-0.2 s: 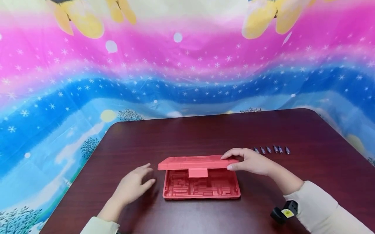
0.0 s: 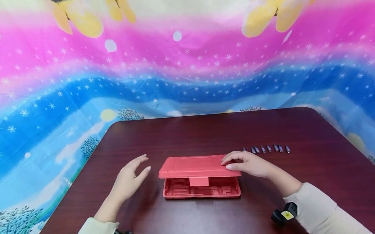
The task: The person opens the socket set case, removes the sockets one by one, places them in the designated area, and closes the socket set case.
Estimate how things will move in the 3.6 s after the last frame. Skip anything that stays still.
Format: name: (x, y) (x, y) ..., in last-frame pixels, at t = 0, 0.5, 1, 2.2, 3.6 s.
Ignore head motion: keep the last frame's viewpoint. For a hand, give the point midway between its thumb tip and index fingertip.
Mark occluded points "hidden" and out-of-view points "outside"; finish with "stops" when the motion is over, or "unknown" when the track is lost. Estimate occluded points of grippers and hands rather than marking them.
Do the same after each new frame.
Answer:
left hand: (153, 165) (186, 181) (198, 189) (204, 190) (204, 190)
right hand: (226, 167) (225, 178) (225, 185) stops

